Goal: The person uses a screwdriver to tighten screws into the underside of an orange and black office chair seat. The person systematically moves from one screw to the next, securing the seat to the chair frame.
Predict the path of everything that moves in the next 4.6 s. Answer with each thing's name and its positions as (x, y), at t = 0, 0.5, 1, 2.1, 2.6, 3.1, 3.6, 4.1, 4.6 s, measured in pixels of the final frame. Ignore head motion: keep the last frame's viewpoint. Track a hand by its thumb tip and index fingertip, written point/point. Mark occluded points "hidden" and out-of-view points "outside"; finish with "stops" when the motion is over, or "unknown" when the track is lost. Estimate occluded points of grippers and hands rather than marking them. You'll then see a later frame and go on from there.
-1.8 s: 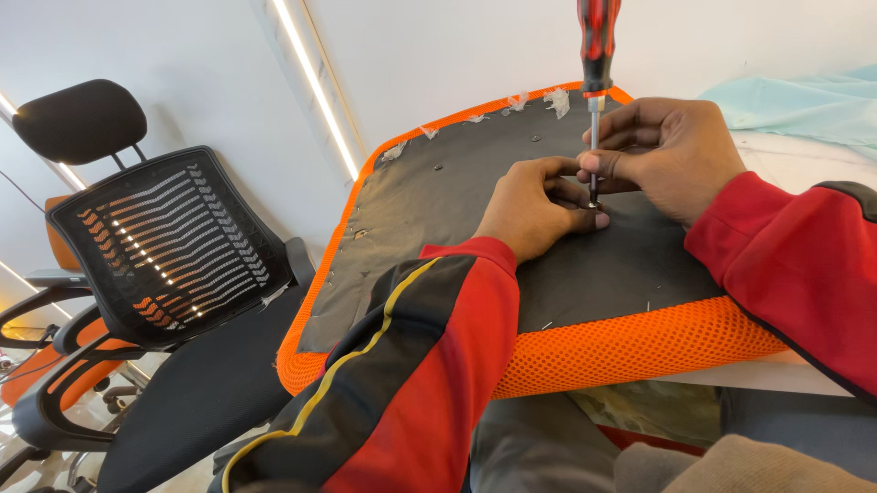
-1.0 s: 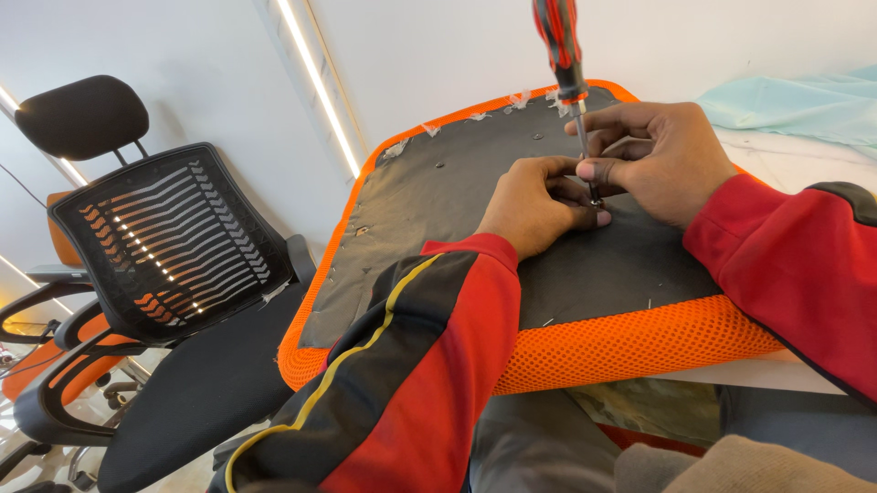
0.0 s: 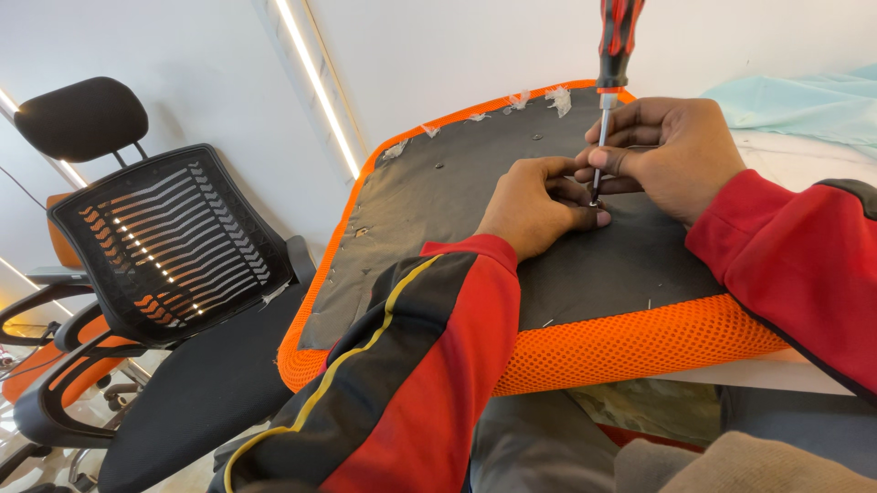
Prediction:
red and black screwdriver: (612, 74) (601, 76) (581, 79) (594, 80) (558, 85) (515, 96) (519, 100) (485, 111) (483, 110)
orange and black chair seat: (514, 233) (514, 232) (515, 232) (517, 232) (504, 233) (489, 237) stops
small silver screw: (595, 205) (595, 205) (596, 205) (596, 205) (567, 210) (536, 219) (536, 222) (523, 235) (522, 237)
left hand: (603, 222)/(589, 179) (603, 223)/(587, 183) (604, 220)/(592, 181) (603, 209)/(607, 181) (579, 221)/(578, 196) (547, 231)/(545, 211) (549, 234)/(548, 219) (535, 253)/(533, 236) (534, 249)/(530, 237)
right hand: (595, 149)/(590, 135) (592, 154)/(591, 141) (592, 155)/(580, 136) (584, 159)/(586, 152) (552, 167)/(554, 165) (519, 177)/(519, 174) (519, 179)/(520, 180) (501, 194)/(499, 192) (507, 188)/(491, 183)

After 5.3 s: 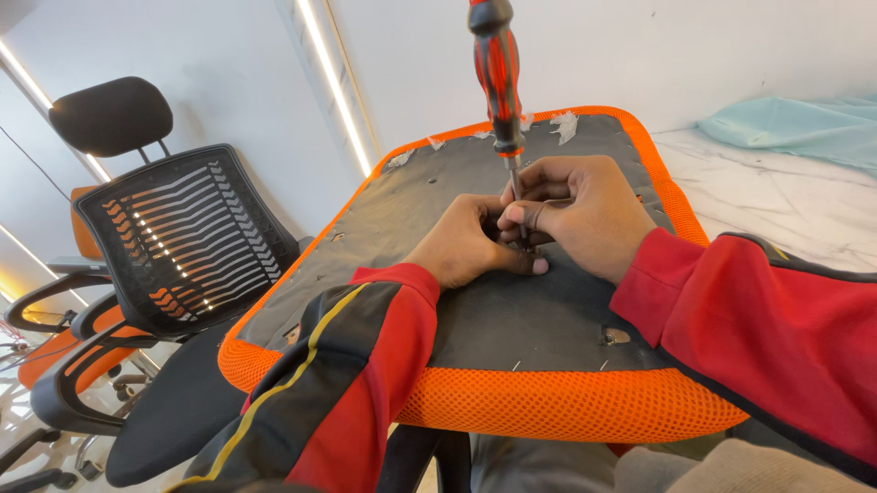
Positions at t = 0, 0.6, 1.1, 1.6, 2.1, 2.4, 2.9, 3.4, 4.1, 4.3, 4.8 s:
red and black screwdriver: (506, 127) (522, 121) (496, 129) (515, 126) (530, 124) (522, 129) (506, 135) (515, 132) stops
left hand: (537, 268)/(533, 240) (541, 270)/(542, 213) (525, 264)/(535, 213) (530, 259)/(543, 219) (537, 263)/(538, 213) (524, 261)/(542, 228) (539, 272)/(540, 228) (527, 259)/(548, 231) (530, 267)/(541, 239) (517, 262)/(546, 235) (501, 249)/(531, 223)
right hand: (515, 207)/(509, 202) (516, 205)/(517, 199) (509, 216)/(514, 206) (522, 206)/(517, 192) (525, 203)/(527, 190) (522, 205)/(523, 196) (518, 212)/(524, 201) (520, 212)/(524, 210) (519, 204)/(510, 191) (515, 213)/(523, 202) (523, 202)/(511, 186)

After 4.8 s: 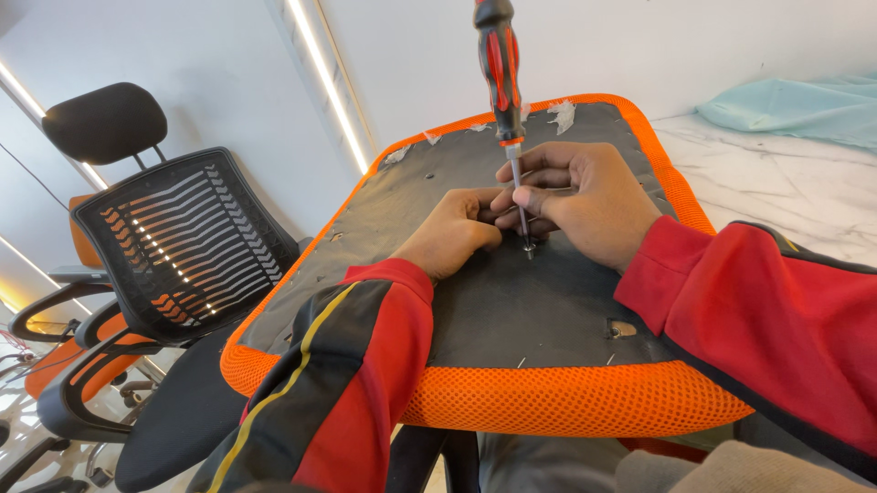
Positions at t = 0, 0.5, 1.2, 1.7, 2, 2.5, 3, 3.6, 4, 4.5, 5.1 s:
left hand: (498, 242)/(528, 216) (497, 236)/(528, 206) (495, 237)/(529, 204) (500, 236)/(529, 211) (500, 236)/(529, 213) (502, 235)/(528, 217) (538, 262)/(536, 214) (522, 252)/(552, 219) (536, 258)/(534, 227) (534, 254)/(536, 227) (516, 246)/(543, 220)
right hand: (518, 194)/(506, 179) (516, 197)/(504, 190) (518, 198)/(512, 186) (523, 191)/(507, 173) (517, 193)/(506, 180) (518, 201)/(504, 190) (517, 200)/(523, 190) (519, 199)/(519, 178) (524, 202)/(521, 182) (524, 202)/(506, 182) (519, 200)/(521, 180)

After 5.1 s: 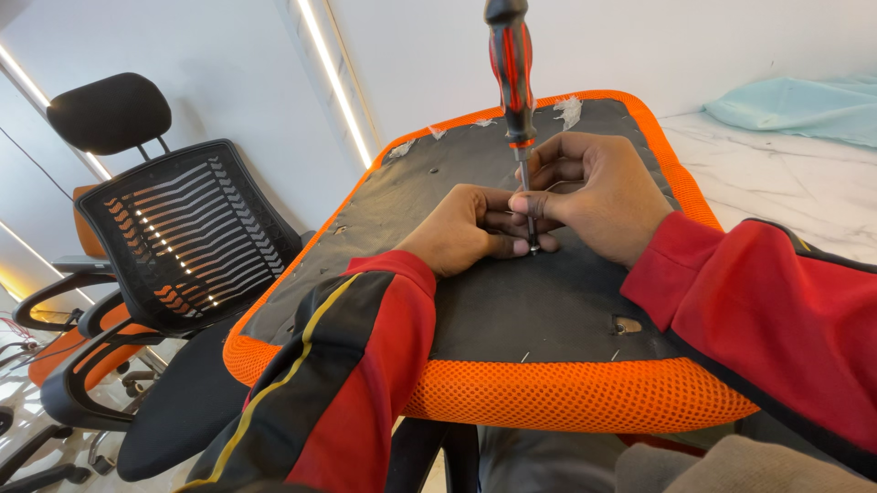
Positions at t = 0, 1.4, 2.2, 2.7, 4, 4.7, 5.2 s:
red and black screwdriver: (519, 120) (528, 123) (540, 121) (537, 119) (530, 125) (542, 123) (543, 124)
left hand: (519, 244)/(546, 219) (532, 255)/(551, 210) (516, 251)/(535, 216) (502, 239)/(532, 207) (498, 238)/(533, 207) (513, 241)/(531, 205) (506, 240)/(536, 204)

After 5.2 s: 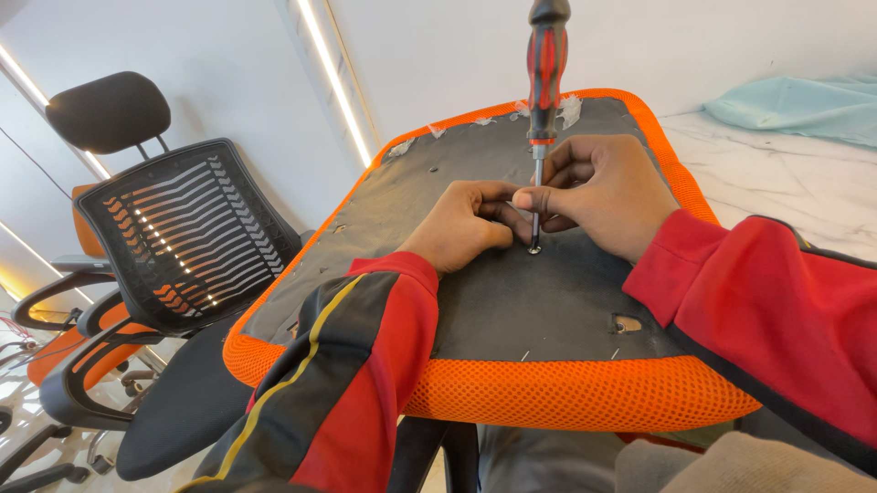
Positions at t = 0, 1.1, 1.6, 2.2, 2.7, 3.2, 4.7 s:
red and black screwdriver: (543, 120) (556, 118) (535, 122) (534, 123) (524, 126) (513, 126) (538, 123)
left hand: (505, 238)/(536, 202) (534, 254)/(543, 213) (527, 253)/(547, 210) (531, 251)/(540, 219) (532, 251)/(541, 211) (540, 247)/(536, 222) (541, 257)/(540, 197)
right hand: (526, 193)/(536, 187) (536, 185)/(534, 177) (527, 192)/(524, 185) (530, 192)/(522, 187) (520, 201)/(525, 192) (523, 194)/(511, 184) (520, 195)/(533, 192)

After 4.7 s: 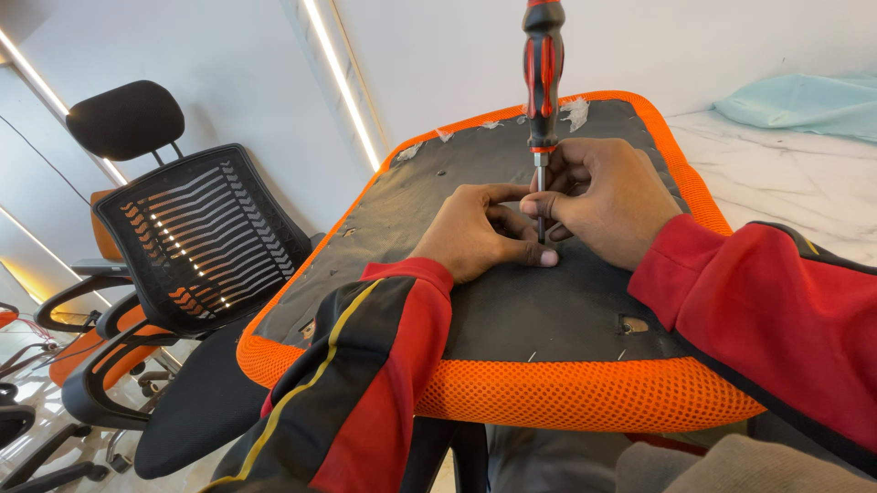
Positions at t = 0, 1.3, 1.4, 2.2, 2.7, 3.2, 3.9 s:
red and black screwdriver: (543, 127) (707, 69) (706, 68) (720, 73) (699, 67) (656, 73) (631, 88)
left hand: (548, 261)/(546, 201) (576, 234)/(552, 193) (577, 233)/(551, 192) (577, 234)/(550, 194) (560, 237)/(552, 194) (543, 249)/(552, 196) (529, 277)/(554, 213)
right hand: (526, 199)/(539, 195) (666, 126)/(668, 130) (665, 126)/(665, 134) (672, 125)/(669, 133) (661, 122)/(663, 130) (638, 134)/(643, 140) (621, 149)/(639, 158)

